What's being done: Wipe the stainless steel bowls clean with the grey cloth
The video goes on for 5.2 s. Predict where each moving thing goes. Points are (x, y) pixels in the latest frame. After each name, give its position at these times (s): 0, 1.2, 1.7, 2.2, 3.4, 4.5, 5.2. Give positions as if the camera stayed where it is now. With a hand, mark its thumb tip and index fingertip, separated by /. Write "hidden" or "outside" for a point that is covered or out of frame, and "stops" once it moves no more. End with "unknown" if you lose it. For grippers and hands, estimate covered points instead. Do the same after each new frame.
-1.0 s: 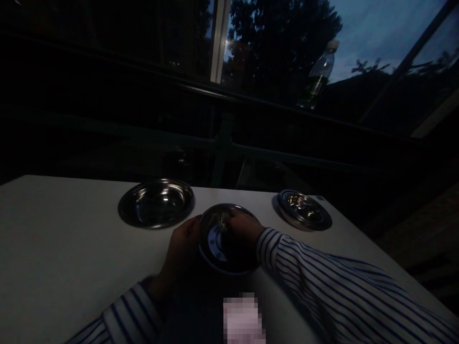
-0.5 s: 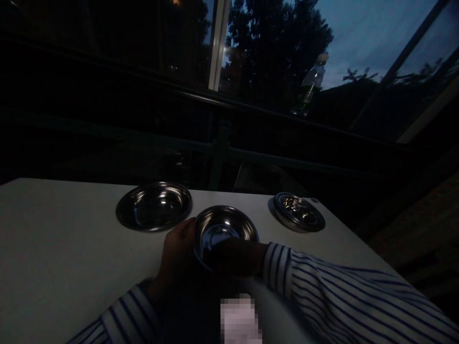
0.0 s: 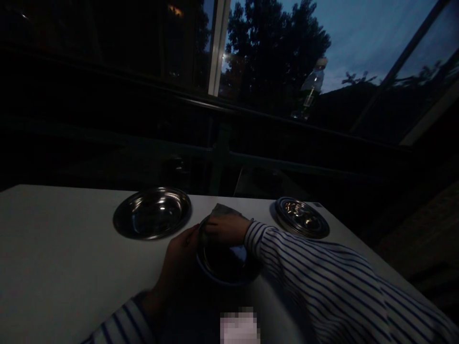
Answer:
small deep stainless steel bowl: (228, 250) (228, 247) (227, 244) (226, 242) stops
grey cloth: (221, 215) (208, 242) (217, 227) (215, 235) (237, 224) (221, 217) (212, 224)
right hand: (215, 238)/(213, 237) (209, 245)/(204, 239) (224, 234)/(219, 228) (226, 247)/(219, 243) (236, 226)/(234, 229) (219, 227)/(212, 229) (221, 231)/(216, 226)

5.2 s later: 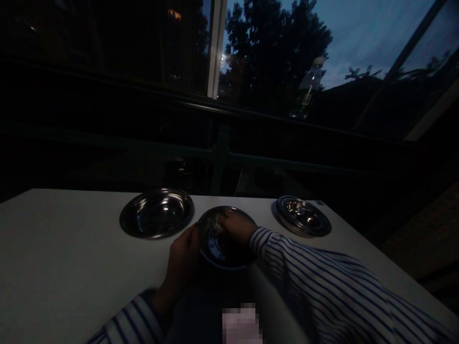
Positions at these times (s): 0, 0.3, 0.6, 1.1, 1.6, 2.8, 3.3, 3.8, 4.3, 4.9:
small deep stainless steel bowl: (228, 238) (227, 241) (226, 242) stops
grey cloth: (214, 224) (221, 260) (243, 222) (231, 221) (234, 225) hidden (196, 251) (192, 242) (222, 211) (259, 241)
left hand: (200, 229)/(206, 230) (198, 228)/(205, 232) (196, 229)/(199, 229) (208, 223)/(203, 217) (233, 222)/(229, 217) (206, 262)/(212, 257) unknown
right hand: (223, 231)/(218, 225) (227, 261)/(221, 260) (243, 218)/(238, 218) (237, 226)/(228, 216) (242, 234)/(231, 219) unknown

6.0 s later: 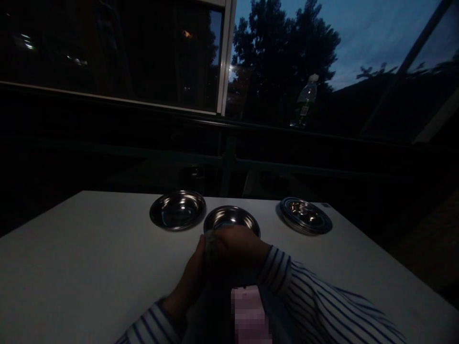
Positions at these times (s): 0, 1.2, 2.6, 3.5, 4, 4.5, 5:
small deep stainless steel bowl: (232, 227) (273, 226) stops
grey cloth: (212, 242) (285, 238) (299, 221) (289, 226) (295, 219) (299, 220) (305, 237)
left hand: (207, 235)/(223, 243) (218, 226)/(216, 228) (280, 212)/(276, 214) (286, 202)/(284, 200) (277, 191)/(286, 194) (265, 195)/(261, 191) (290, 222)/(289, 209)
right hand: (216, 243)/(215, 242) (289, 229)/(281, 225) (319, 199)/(308, 198) (321, 235)/(304, 210) (306, 211)/(294, 206) (309, 203)/(301, 200) (303, 211)/(292, 207)

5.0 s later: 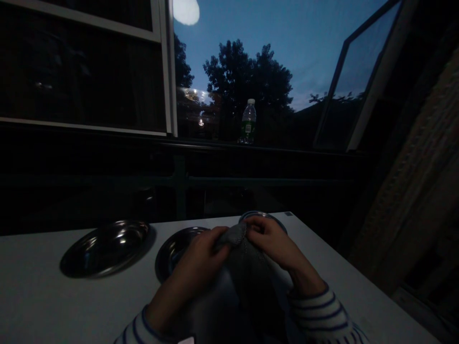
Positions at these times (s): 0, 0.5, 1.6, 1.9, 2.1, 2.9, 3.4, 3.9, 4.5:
grey cloth: (245, 261) (218, 248) (235, 269) (224, 255) (225, 250) (228, 236) (230, 257) (220, 251) (219, 249)
left hand: (229, 245)/(233, 229) (209, 217)/(207, 215) (221, 232)/(224, 231) (204, 220)/(200, 213) (197, 217)/(193, 209) (190, 222)/(189, 223) (211, 249)/(215, 233) (214, 225)/(220, 232) (217, 227)/(222, 221)
right hand: (244, 230)/(236, 226) (233, 236)/(227, 227) (250, 225)/(240, 214) (264, 219)/(261, 206) (268, 216)/(267, 205) (270, 218)/(265, 217) (266, 211)/(262, 210) (253, 229)/(244, 224) (236, 250)/(230, 224)

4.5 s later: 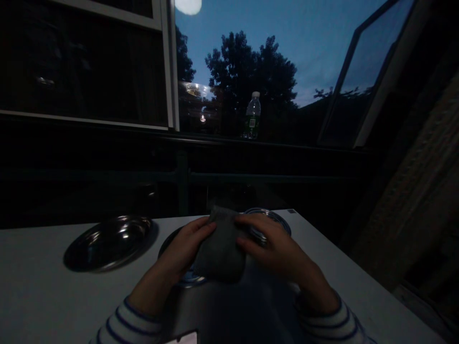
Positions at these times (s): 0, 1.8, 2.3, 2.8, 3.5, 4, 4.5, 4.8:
small deep stainless steel bowl: (189, 260) (189, 260) (192, 252) (193, 249) (201, 245) (196, 231) (201, 236) (195, 238)
grey cloth: (222, 246) (233, 251) (252, 255) (252, 258) (232, 231) (207, 218) (211, 231) (207, 234)
left hand: (220, 223)/(224, 218) (217, 220)/(217, 216) (212, 275)/(215, 270) (209, 263)/(211, 263) (192, 222)/(200, 226) (190, 221)/(200, 221) (197, 227)/(210, 230) (190, 225)/(195, 242)
right hand: (239, 248)/(233, 221) (232, 232)/(226, 226) (259, 236)/(252, 235) (259, 236)/(251, 237) (234, 234)/(231, 214) (205, 242)/(197, 222) (209, 249)/(200, 230) (206, 253)/(197, 236)

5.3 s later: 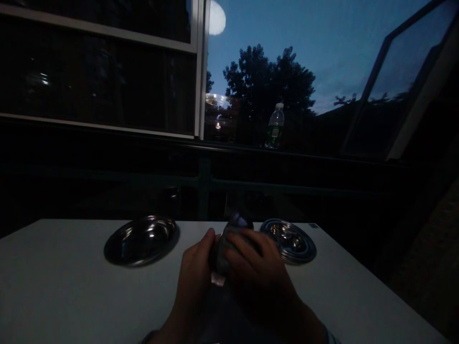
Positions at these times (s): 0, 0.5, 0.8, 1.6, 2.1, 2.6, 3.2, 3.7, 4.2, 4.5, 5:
small deep stainless steel bowl: (231, 247) (230, 241) (225, 238) (222, 235) (231, 244) (235, 246) (234, 246) (236, 249) (233, 249) (229, 247) (218, 237)
grey cloth: (231, 248) (228, 253) (222, 253) (227, 256) (236, 241) (247, 237) (245, 246) (254, 239) (251, 243) (238, 245) (225, 244)
left hand: (215, 231)/(220, 255) (216, 229)/(221, 246) (211, 227)/(222, 239) (212, 226)/(224, 241) (220, 231)/(227, 251) (225, 235)/(234, 251) (225, 238)/(230, 257) (224, 239)/(232, 256) (222, 238)/(229, 255) (217, 232)/(225, 250) (203, 226)/(216, 237)
right hand: (231, 268)/(220, 250) (222, 282)/(211, 260) (225, 274)/(217, 252) (232, 271)/(227, 255) (236, 258)/(231, 234) (242, 253)/(235, 232) (242, 256)/(233, 236) (245, 250)/(238, 230) (243, 253)/(236, 233) (234, 256)/(228, 237) (219, 252)/(213, 234)

